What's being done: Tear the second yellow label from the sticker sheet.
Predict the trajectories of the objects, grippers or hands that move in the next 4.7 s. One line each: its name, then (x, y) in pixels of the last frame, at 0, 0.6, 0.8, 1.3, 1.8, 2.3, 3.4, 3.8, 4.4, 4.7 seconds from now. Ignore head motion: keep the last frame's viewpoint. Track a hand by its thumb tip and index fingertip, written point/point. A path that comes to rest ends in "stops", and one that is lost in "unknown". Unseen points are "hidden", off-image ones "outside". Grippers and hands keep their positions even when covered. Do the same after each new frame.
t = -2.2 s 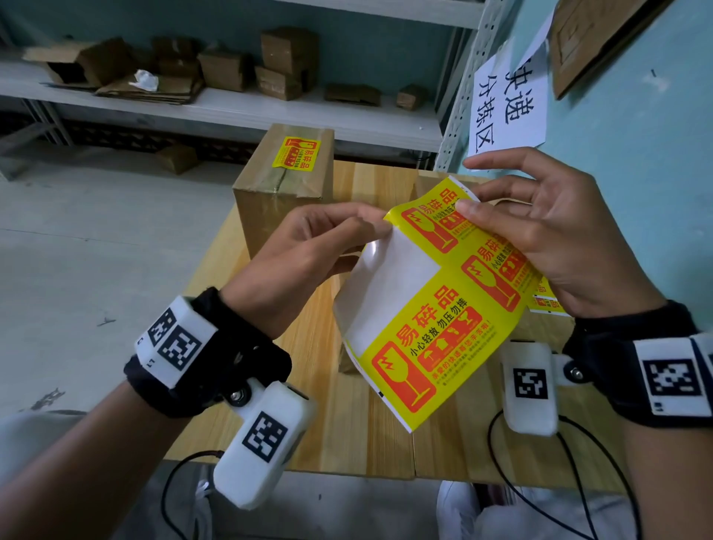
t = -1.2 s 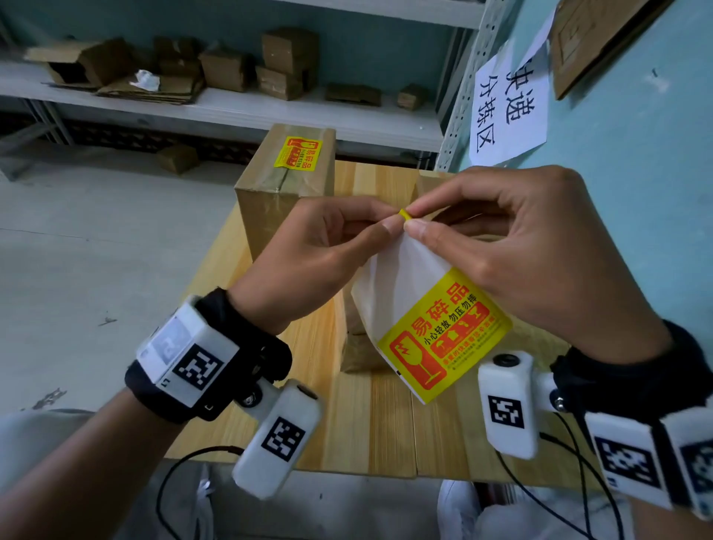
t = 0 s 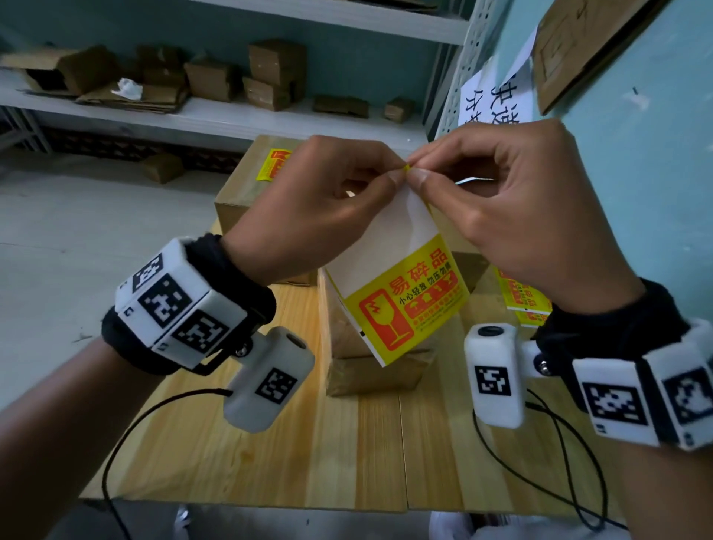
yellow fragile sticker sheet: (397, 269) (399, 272) (402, 275) (402, 274) (402, 270) (398, 269) (398, 262) (404, 259) (407, 257) (397, 255)
yellow fragile label: (409, 169) (415, 176) (417, 179) (423, 184) (427, 184) (425, 184) (423, 189) (420, 162) (418, 164) (427, 167)
left hand: (399, 173)/(411, 186) (404, 178)/(417, 192) (407, 180)/(421, 196) (413, 180)/(425, 192) (419, 179)/(430, 190) (417, 184)/(428, 188) (416, 182)/(422, 184) (410, 182)/(424, 185) (409, 183)/(420, 193) (401, 180)/(411, 192)
right hand: (416, 168)/(410, 166) (425, 173)/(418, 178) (428, 178)/(422, 180) (433, 181)/(435, 180) (429, 184)/(437, 179) (429, 180)/(437, 179) (432, 184)/(434, 183) (433, 184)/(431, 184) (435, 185)/(433, 189) (446, 176)/(444, 182)

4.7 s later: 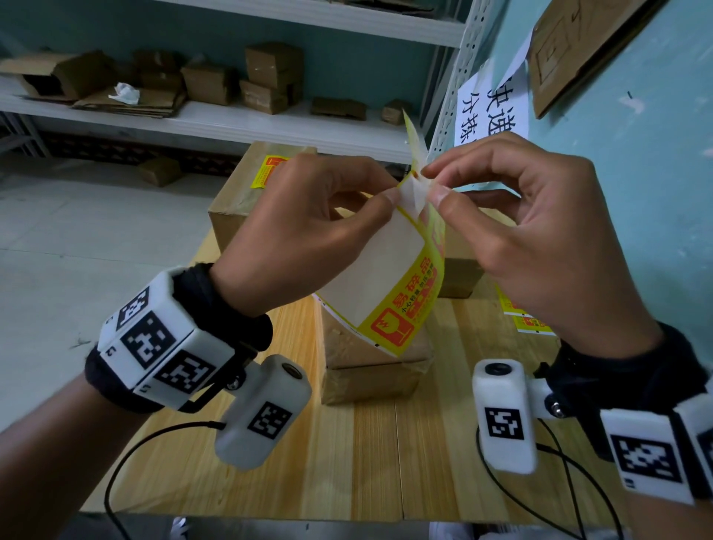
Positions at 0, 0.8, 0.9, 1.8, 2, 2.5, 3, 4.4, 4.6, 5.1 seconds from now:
yellow fragile sticker sheet: (390, 265) (375, 260) (375, 260) (368, 254) (363, 256) (359, 256) (357, 253) (361, 238) (360, 238) (368, 238)
yellow fragile label: (418, 178) (431, 185) (432, 185) (434, 189) (429, 191) (428, 191) (436, 185) (468, 161) (470, 159) (485, 160)
left hand: (392, 191)/(403, 202) (380, 182)/(388, 200) (380, 182)/(388, 198) (371, 189)/(371, 206) (374, 199)/(366, 212) (376, 212)/(351, 204) (377, 212)/(366, 187) (367, 204)/(371, 177) stops
right hand: (437, 187)/(435, 193) (457, 181)/(456, 182) (460, 178)/(457, 180) (469, 183)/(460, 183) (463, 187)/(455, 190) (465, 187)/(457, 189) (480, 184)/(470, 184) (530, 166)/(523, 171) (534, 165)/(525, 169) (552, 159)/(543, 164)

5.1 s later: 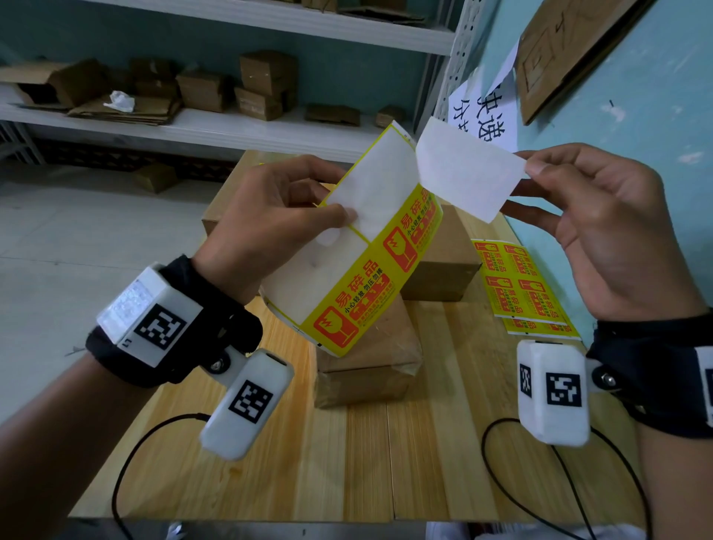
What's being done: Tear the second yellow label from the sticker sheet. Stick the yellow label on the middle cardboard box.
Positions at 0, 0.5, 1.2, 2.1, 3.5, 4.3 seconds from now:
yellow fragile sticker sheet: (356, 245) (358, 246) (468, 332) (517, 322) (477, 337) (477, 337)
yellow fragile label: (468, 169) (479, 168) (631, 155) (617, 169) (373, 205) (318, 214)
left hand: (356, 214)/(357, 188) (358, 213)/(358, 190) (466, 259)/(489, 257) (538, 349)/(514, 326) (361, 230)/(350, 233) (295, 196)/(284, 187)
right hand: (531, 168)/(522, 173) (546, 166)/(537, 170) (690, 143)/(702, 150) (677, 158)/(677, 166) (415, 207)/(404, 212) (279, 354)/(313, 311)

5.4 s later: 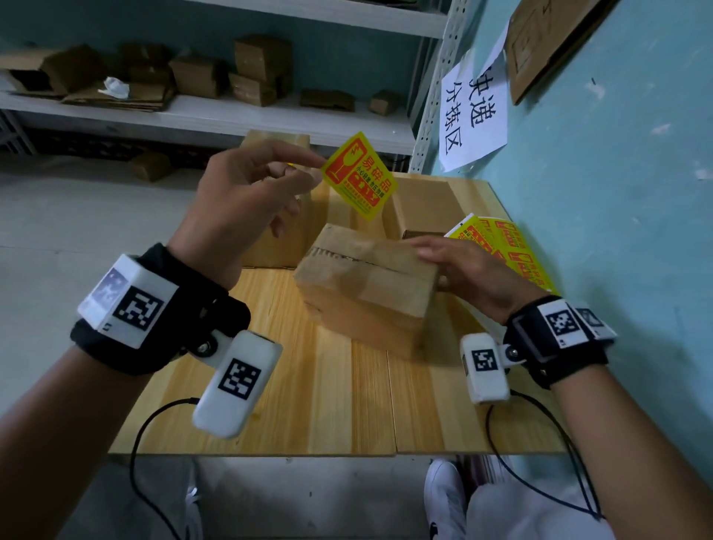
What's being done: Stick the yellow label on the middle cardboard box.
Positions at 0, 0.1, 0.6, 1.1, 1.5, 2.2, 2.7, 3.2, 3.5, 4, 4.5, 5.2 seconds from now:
yellow fragile label: (360, 175) (362, 179) (378, 191) (386, 183) (379, 182) (386, 179) (376, 186) (369, 208) (367, 229) (366, 253) (365, 263) (364, 265)
left hand: (321, 174)/(328, 163) (322, 176)/(330, 168) (331, 181)/(343, 183) (328, 179)/(340, 177) (324, 177)/(338, 174) (319, 178)/(334, 176) (317, 165)/(325, 182) (332, 190)/(322, 203) (336, 206)/(325, 225) (342, 232)/(329, 244) (337, 247)/(322, 254) (337, 250)/(325, 259)
right hand: (414, 256)/(394, 251) (406, 259)/(388, 258) (402, 249)/(388, 242) (428, 213)/(409, 199) (422, 208)/(417, 208) (431, 198)/(423, 205) (428, 197)/(422, 207) (415, 210)/(412, 220) (410, 227)/(410, 241) (400, 242)/(408, 256) (396, 252)/(404, 263) (393, 257)/(404, 268)

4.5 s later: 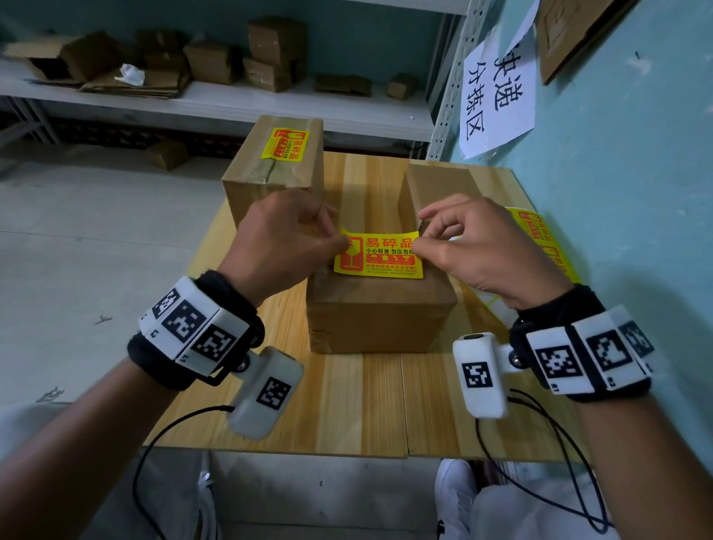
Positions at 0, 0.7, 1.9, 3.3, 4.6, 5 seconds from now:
small taped cardboard box: (379, 296) (379, 296) (379, 296) (381, 266) stops
left hand: (349, 238)/(333, 245) (350, 242)/(336, 250) (345, 246)/(328, 243) (355, 220)/(346, 210) (350, 244)/(352, 208) (361, 229)/(345, 211)
right hand: (412, 244)/(420, 256) (409, 250)/(420, 262) (411, 253)/(418, 256) (399, 226)/(413, 226) (413, 251)/(412, 220) (393, 236)/(411, 226)

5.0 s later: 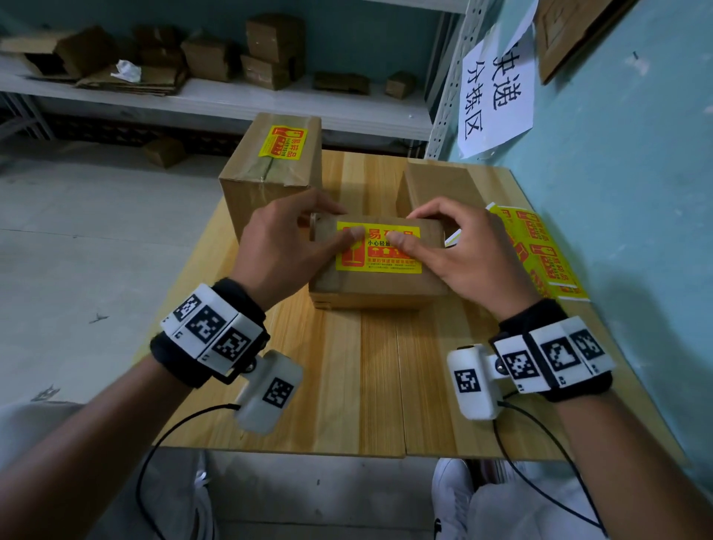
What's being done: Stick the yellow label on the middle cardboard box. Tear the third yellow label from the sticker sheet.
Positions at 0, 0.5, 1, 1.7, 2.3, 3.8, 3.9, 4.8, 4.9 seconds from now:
yellow fragile label: (378, 248) (378, 245) (390, 242) (386, 178) (375, 174) stops
small taped cardboard box: (377, 264) (377, 263) (387, 263) (371, 203) (373, 204) (368, 202) stops
plain brown cardboard box: (437, 186) (437, 186) (437, 186) (437, 186) (437, 186) (526, 56) (462, 115) (357, 313) (357, 314)
left hand: (359, 228)/(343, 210) (369, 242)/(348, 213) (368, 248)/(350, 195) (375, 221)/(360, 180) (368, 220)/(364, 178) (358, 170)/(359, 122) (335, 130)/(334, 93) (401, 299)/(401, 256) (404, 300)/(403, 257)
right hand: (392, 235)/(410, 226) (394, 238)/(410, 225) (410, 302)/(408, 221) (373, 203)/(403, 179) (425, 201)/(444, 180) (586, 73)/(549, 70) (540, 117)/(494, 111) (439, 225)/(428, 247) (463, 223)/(459, 236)

